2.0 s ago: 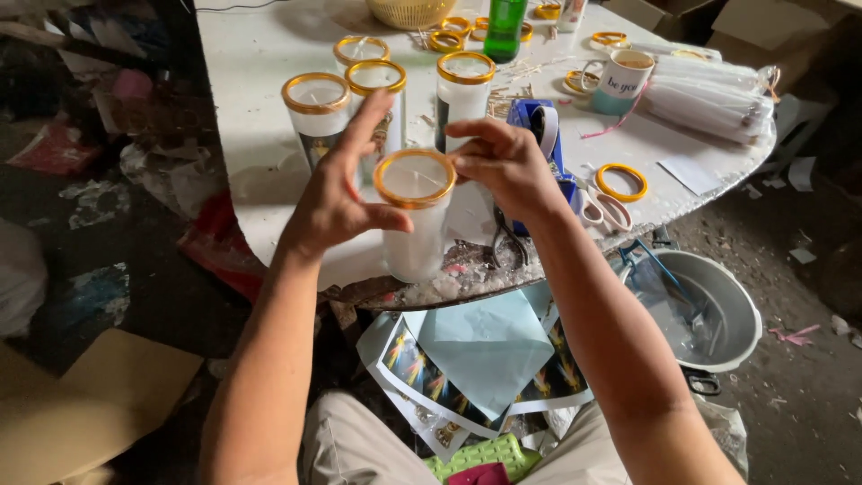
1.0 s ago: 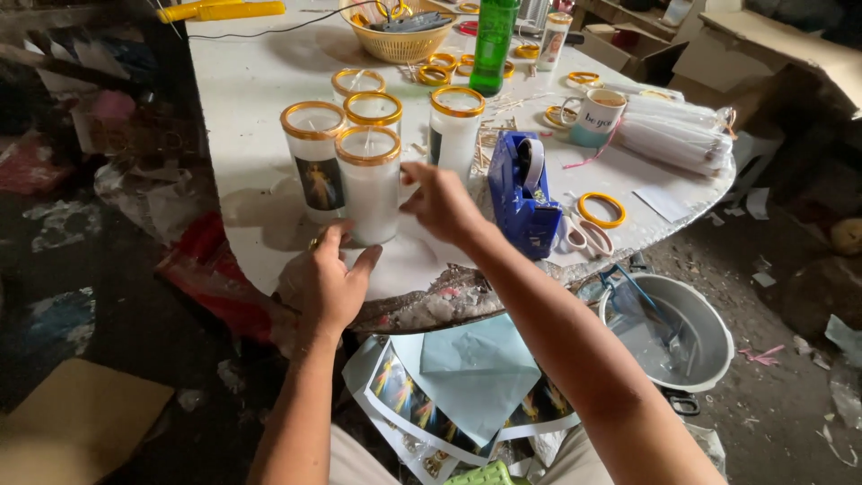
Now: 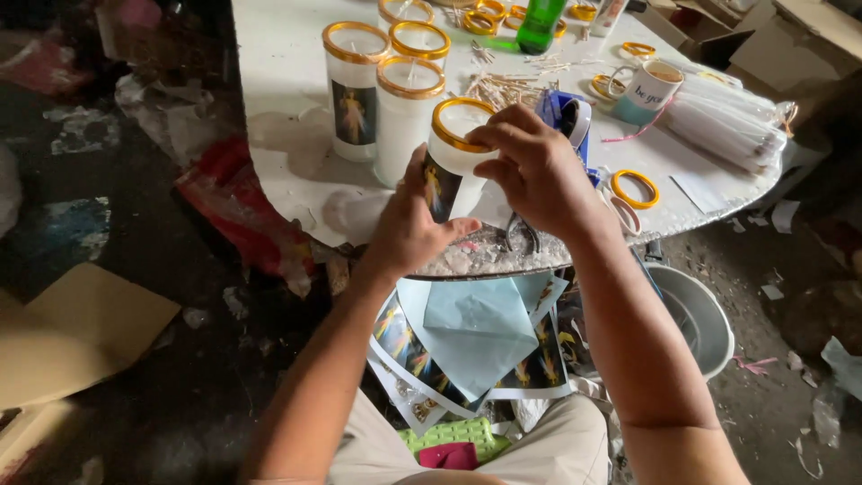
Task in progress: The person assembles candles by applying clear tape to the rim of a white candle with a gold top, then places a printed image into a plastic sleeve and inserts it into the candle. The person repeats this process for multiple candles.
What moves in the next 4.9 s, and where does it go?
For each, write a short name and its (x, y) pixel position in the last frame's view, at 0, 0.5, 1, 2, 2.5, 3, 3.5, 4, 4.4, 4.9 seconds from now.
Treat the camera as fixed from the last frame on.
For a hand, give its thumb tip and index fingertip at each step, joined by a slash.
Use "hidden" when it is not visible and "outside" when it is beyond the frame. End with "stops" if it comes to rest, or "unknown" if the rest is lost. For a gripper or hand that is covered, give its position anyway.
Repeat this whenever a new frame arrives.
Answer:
gold-rimmed candle with printed picture: (451, 164) (463, 174) (472, 196) (482, 230) (449, 179) (444, 166) (452, 169) (467, 164) stops
left hand: (486, 217)/(430, 136) (478, 230)/(441, 153) (473, 240)/(452, 172) (474, 250)/(460, 180) (474, 226)/(440, 158) (465, 215)/(425, 143) (505, 167)/(464, 82) (506, 169)/(466, 90) (514, 173)/(466, 97) (516, 171)/(482, 104)
right hand: (471, 163)/(471, 137) (483, 154)/(480, 93) (557, 140)/(547, 133) (493, 282)/(507, 206) (561, 233)/(578, 207) (493, 347)/(492, 324) (502, 347)/(500, 327) (489, 359)/(489, 343) (477, 366)/(477, 351) (474, 366)/(473, 353)

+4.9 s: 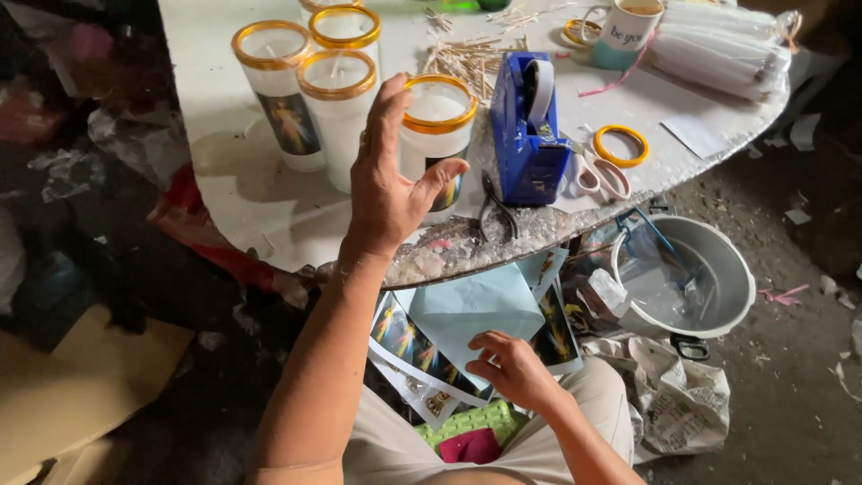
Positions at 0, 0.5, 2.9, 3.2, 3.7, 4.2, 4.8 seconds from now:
gold-rimmed candle with printed picture: (434, 145) (437, 172) stops
clear plastic sleeve: hidden hidden (639, 287) (648, 288) (670, 283) (649, 305) (573, 359)
right hand: (468, 364)/(467, 349) (478, 366)/(478, 351) (658, 281)/(667, 275) (670, 273)/(674, 279) (714, 271)/(719, 261) (690, 294)/(706, 280) (603, 335)/(611, 325)

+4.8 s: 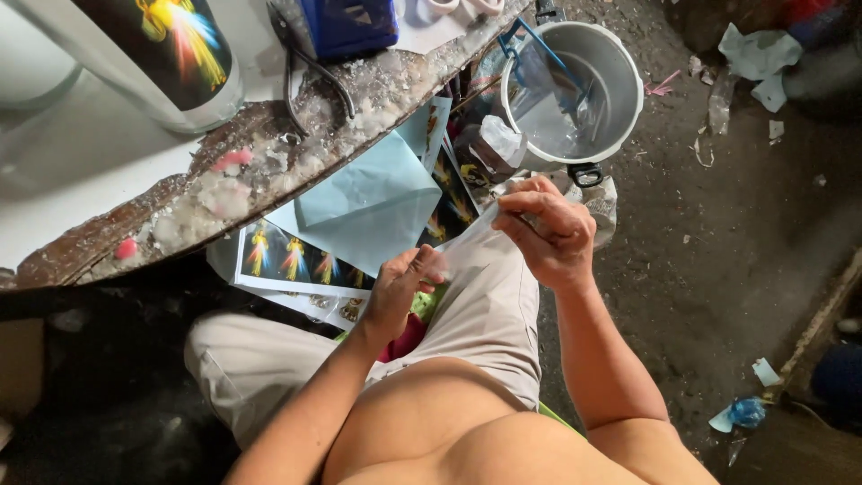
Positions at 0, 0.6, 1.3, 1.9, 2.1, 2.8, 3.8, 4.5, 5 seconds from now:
clear plastic sleeve: (467, 245) (444, 258) (415, 234) (383, 266) (339, 276) (233, 291) (294, 258) (297, 260) (317, 271)
scissors with pale pink handles: (451, 7) (451, 7) (451, 7) (451, 7) outside (441, 243) (446, 249) (445, 244) (449, 241)
left hand: (427, 244)/(441, 263) (407, 228)/(412, 215) (408, 241)/(412, 240) (344, 230)/(342, 215) (293, 227)/(298, 218) (124, 215)/(148, 219) (235, 147)/(253, 152) (249, 152)/(266, 156) (286, 161)/(303, 170)
right hand: (492, 216)/(499, 203) (482, 264)/(485, 244) (434, 215)/(444, 177) (468, 11)/(467, 22) outside (455, 288)/(430, 223) (465, 290)/(433, 236) (463, 287)/(436, 234) (469, 282)/(437, 228)

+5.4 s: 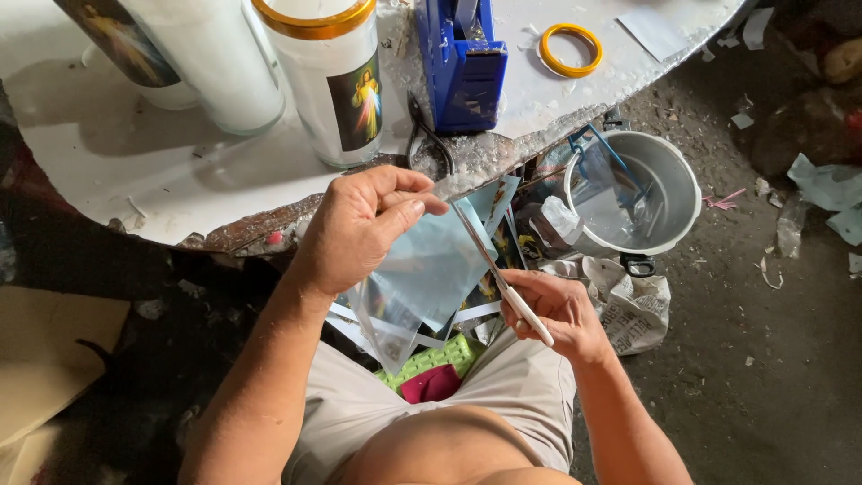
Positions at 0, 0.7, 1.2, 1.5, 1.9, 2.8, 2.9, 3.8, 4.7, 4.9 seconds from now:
clear plastic sleeve: (411, 283) (418, 289) (422, 300) (424, 311) (421, 315) (426, 323) (439, 323) (445, 273) (465, 272) (454, 277)
scissors with pale pink handles: (509, 291) (509, 286) (508, 284) (512, 285) (537, 278) (535, 242) (520, 240) (626, 201) (534, 221) (511, 273)
left hand: (419, 206)/(434, 188) (437, 219)/(455, 202) (444, 229)/(459, 212) (452, 239)/(468, 222) (445, 245)/(463, 228) (471, 265)/(496, 237) (476, 269)/(501, 238) (417, 264)/(419, 278) (444, 249)/(449, 256) (441, 243)/(434, 252)
right hand: (520, 325)/(500, 276) (523, 320)/(502, 270) (521, 321)/(505, 271) (519, 320)/(504, 269) (544, 316)/(530, 263) (517, 293)/(538, 214) (500, 287)/(525, 211) (562, 232)/(632, 188) (503, 258)/(541, 205) (503, 315)/(501, 258)

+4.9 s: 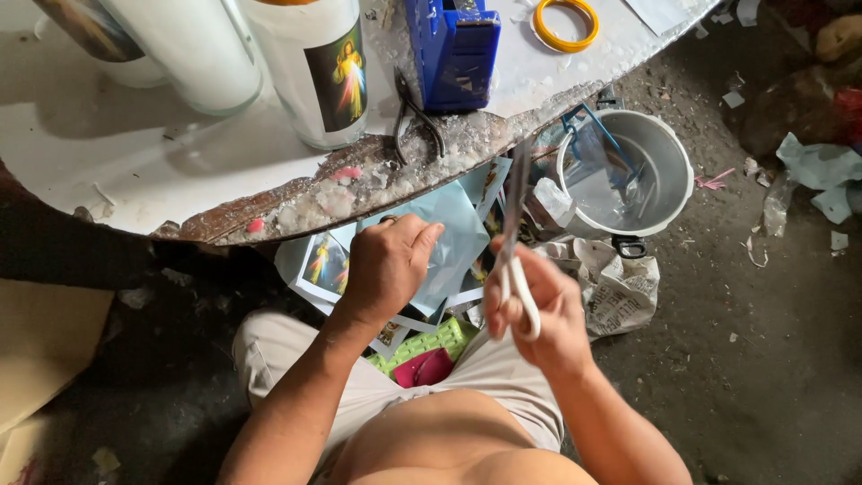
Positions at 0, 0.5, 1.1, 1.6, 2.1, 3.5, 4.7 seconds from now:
clear plastic sleeve: (450, 263) (444, 256) (451, 262) (455, 267) (426, 269) (444, 235) (454, 250)
scissors with pale pink handles: (510, 259) (470, 299) (478, 290) (489, 267) (544, 234) (519, 52) (519, 52)
left hand: (436, 228)/(429, 238) (443, 216)/(425, 237) (451, 225)/(436, 239) (454, 237)/(439, 252) (410, 232)/(405, 237) (440, 256)/(437, 254) (419, 253)/(443, 238)
right hand: (502, 302)/(499, 243) (510, 332)/(442, 310) (520, 316)/(453, 305) (529, 283)/(462, 274) (522, 283)/(534, 229) (461, 239)/(469, 220) (486, 262)/(494, 255)

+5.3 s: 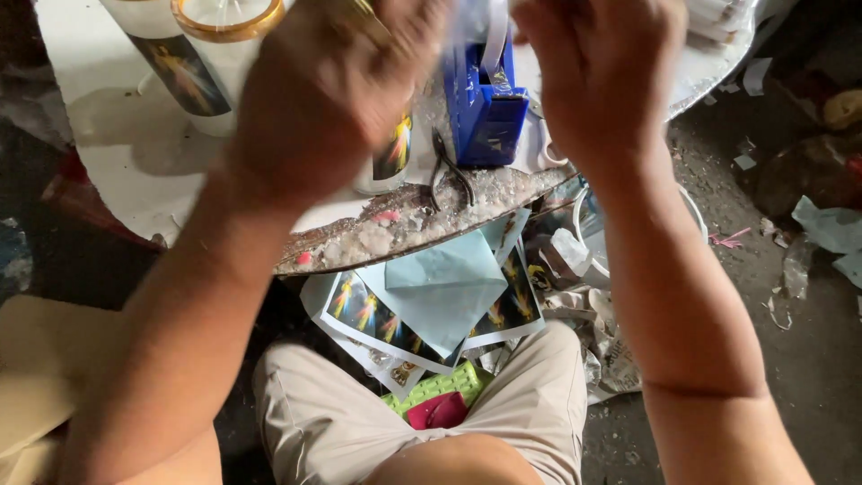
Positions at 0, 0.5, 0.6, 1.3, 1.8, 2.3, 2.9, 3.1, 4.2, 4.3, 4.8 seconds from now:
gold-rimmed candle with printed picture: (387, 151) (387, 151) (387, 151) (387, 151) (362, 116) (360, 120) (362, 119) (360, 124) (347, 131) (340, 154) (426, 212)
clear plastic sleeve: (471, 24) (355, 10) (370, 11) (414, 23) (386, 17) (388, 31) (398, 32) (374, 30) (383, 37) (384, 70) (429, 108)
right hand: (527, 1)/(527, 37) (405, 3)/(427, 15) (423, 22)/(426, 25) (421, 92)/(431, 48) (393, 114)/(386, 28) (396, 139)/(377, 70) (389, 159)/(396, 123) (393, 167)/(398, 119) (384, 198)/(390, 131) (414, 224)/(422, 141) (462, 313)/(443, 243)

